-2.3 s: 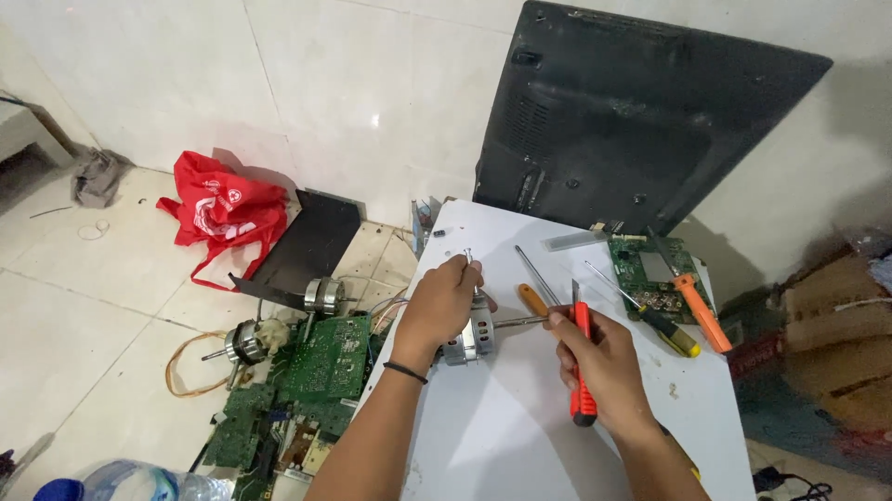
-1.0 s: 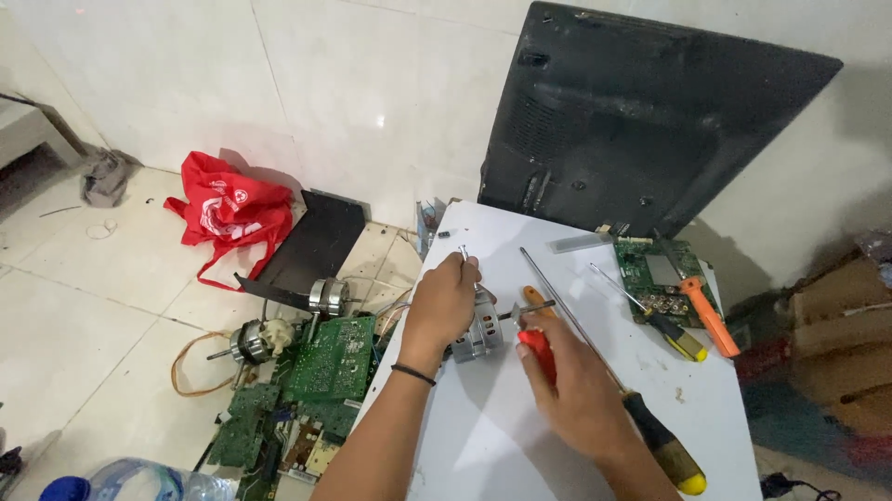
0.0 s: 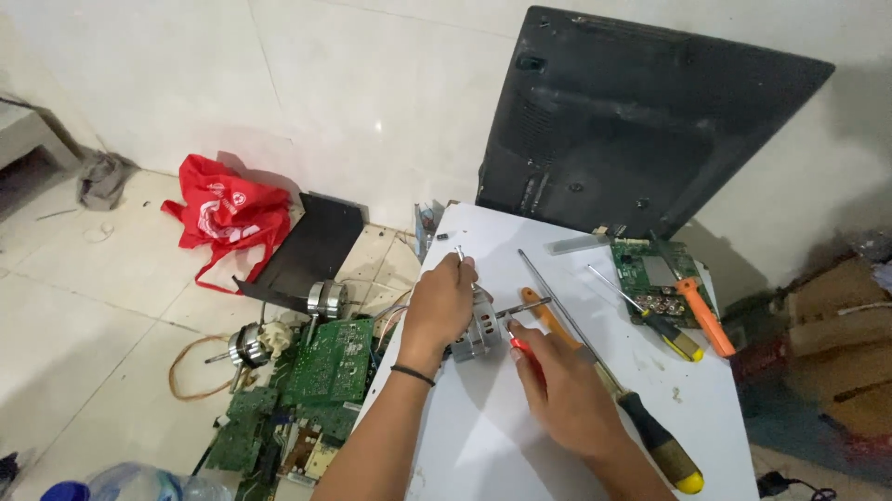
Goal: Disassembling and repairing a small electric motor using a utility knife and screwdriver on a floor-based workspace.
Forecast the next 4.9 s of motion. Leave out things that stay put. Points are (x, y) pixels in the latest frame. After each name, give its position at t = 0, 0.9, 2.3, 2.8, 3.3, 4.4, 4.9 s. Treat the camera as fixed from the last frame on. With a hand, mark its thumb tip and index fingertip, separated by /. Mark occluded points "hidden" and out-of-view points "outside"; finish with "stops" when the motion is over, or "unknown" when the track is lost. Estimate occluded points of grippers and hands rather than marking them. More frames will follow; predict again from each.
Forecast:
red utility knife: (528, 355) (534, 359) (540, 351) (562, 346) (567, 368) (578, 360) (574, 366)
left hand: (468, 264)/(468, 284) (468, 263)/(467, 282) (469, 265)/(469, 285) (470, 264)/(471, 281) (469, 264)/(470, 283) (476, 267)/(472, 289) (490, 289)/(474, 292)
right hand: (518, 360)/(515, 327) (524, 360)/(514, 326) (532, 354)/(527, 319) (544, 336)/(537, 317) (548, 330)/(549, 308) (558, 315)/(545, 322) (574, 316)/(556, 322)

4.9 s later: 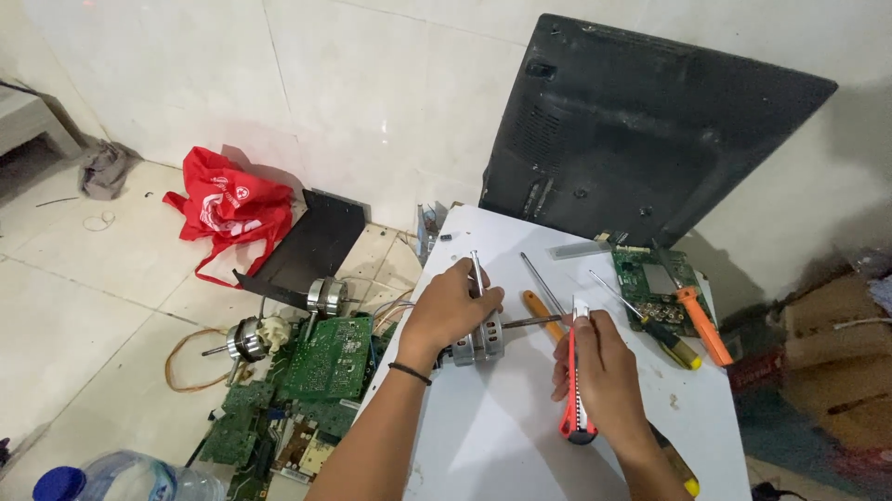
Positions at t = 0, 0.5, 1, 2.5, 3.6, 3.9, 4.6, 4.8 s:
red utility knife: (577, 373) (549, 392) stops
right hand: (578, 323)/(560, 328) (535, 338)/(529, 358) (530, 333)/(522, 352) (526, 339)/(521, 364) (522, 345)/(518, 368) (527, 340)/(520, 365) stops

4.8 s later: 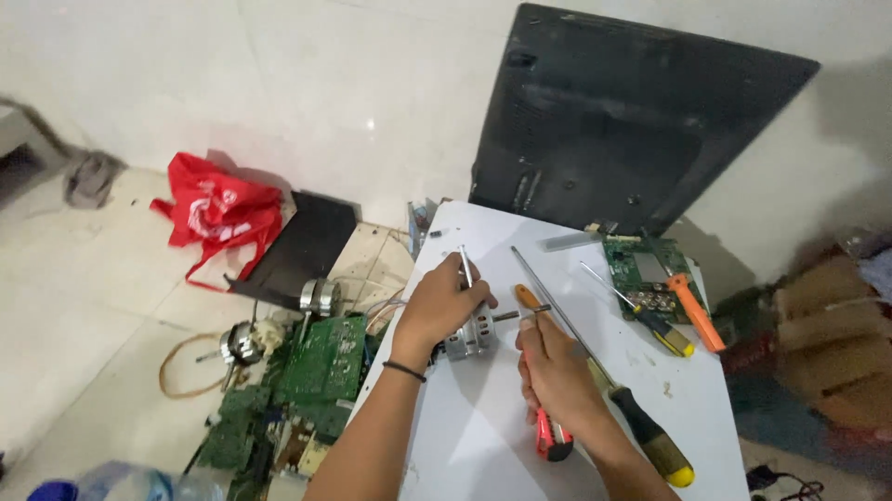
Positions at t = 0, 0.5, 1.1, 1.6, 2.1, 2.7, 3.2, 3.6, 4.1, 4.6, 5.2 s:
red utility knife: (542, 387) (535, 391) (542, 387) (537, 386) (526, 394) (535, 390) (527, 392) (531, 392) (527, 393) (530, 391) (521, 399)
right hand: (524, 327)/(519, 354) (519, 329)/(512, 357) (525, 325)/(519, 353) (521, 332)/(509, 346) (509, 335)/(503, 366) (518, 329)/(511, 355) (512, 334)/(505, 362) (516, 327)/(507, 358) (511, 331)/(505, 361) (511, 329)/(507, 362) (503, 340)/(495, 365)

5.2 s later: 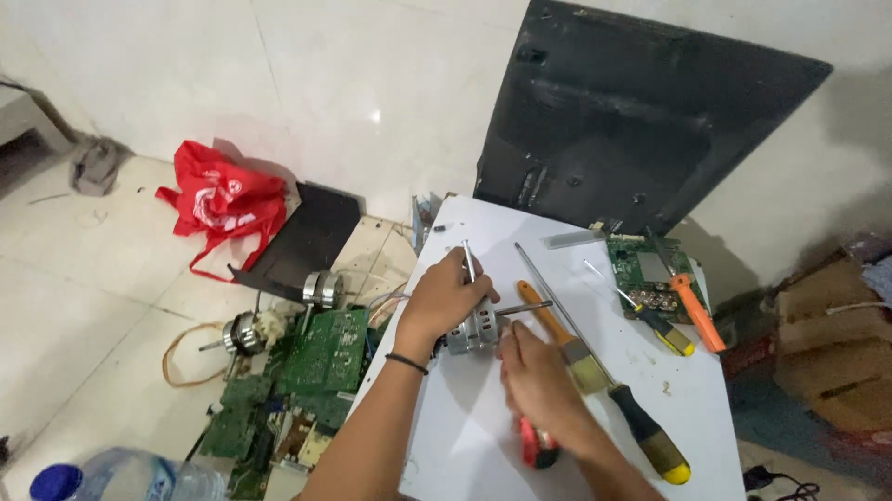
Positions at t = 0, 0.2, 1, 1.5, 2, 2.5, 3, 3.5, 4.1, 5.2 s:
red utility knife: (523, 394) (529, 387) (580, 356) (587, 351) (573, 365) (577, 363) (579, 337) (542, 356) (551, 352) (580, 347)
left hand: (483, 282)/(476, 282) (483, 281)/(478, 281) (482, 282)/(478, 284) (497, 308)/(487, 297) (495, 307)/(485, 297) (492, 271)/(482, 288) (467, 259)/(469, 278) (477, 264)/(466, 279) (475, 265)/(468, 275) (482, 273)/(476, 289)
right hand: (505, 335)/(497, 360) (514, 333)/(504, 356) (599, 293)/(571, 319) (610, 297)/(586, 313) (535, 324)/(535, 340) (559, 310)/(543, 325) (584, 313)/(583, 271) (531, 351)/(533, 311) (539, 336)/(537, 315) (552, 319)/(546, 329)

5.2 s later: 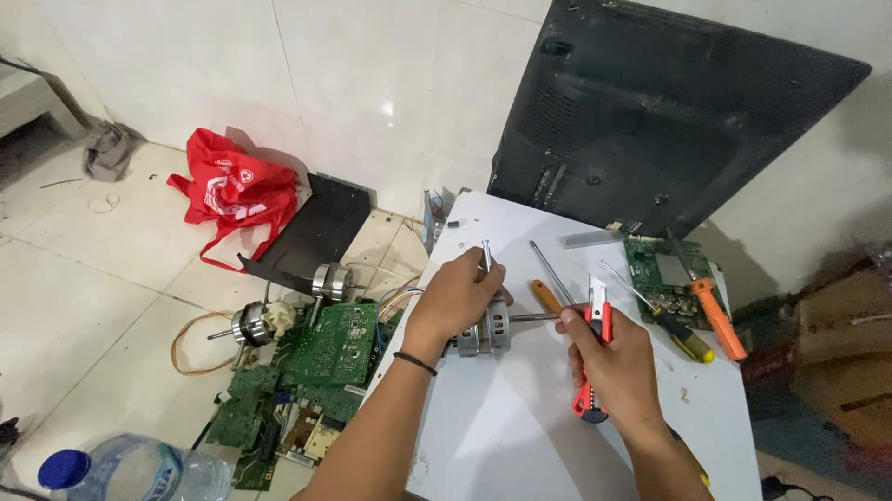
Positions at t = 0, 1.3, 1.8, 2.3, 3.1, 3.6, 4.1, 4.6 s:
red utility knife: (595, 348) (555, 369) (542, 385) (553, 370) (545, 382) (550, 373) (549, 370) (536, 383)
right hand: (568, 319)/(561, 328) (539, 338)/(536, 348) (524, 347)/(518, 363) (538, 332)/(527, 342) (525, 342)/(522, 359) (530, 338)/(520, 347) (530, 331)/(523, 344) (517, 344)/(517, 358)

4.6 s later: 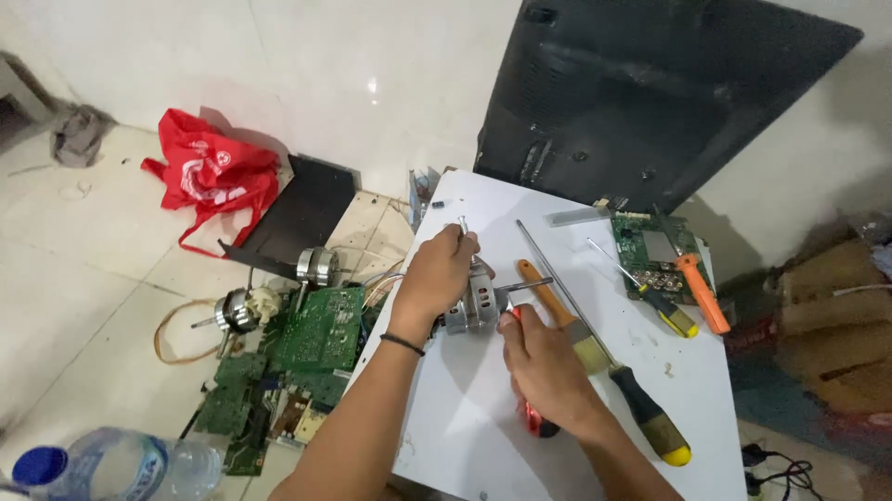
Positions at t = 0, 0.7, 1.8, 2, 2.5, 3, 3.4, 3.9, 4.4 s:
right hand: (504, 324)/(505, 338) (521, 336)/(515, 312) (515, 316)/(506, 325) (513, 315)/(506, 331) (511, 312)/(506, 334) (508, 322)/(511, 342) (506, 324)/(510, 341) (516, 311)/(512, 327) (515, 320)/(508, 329)

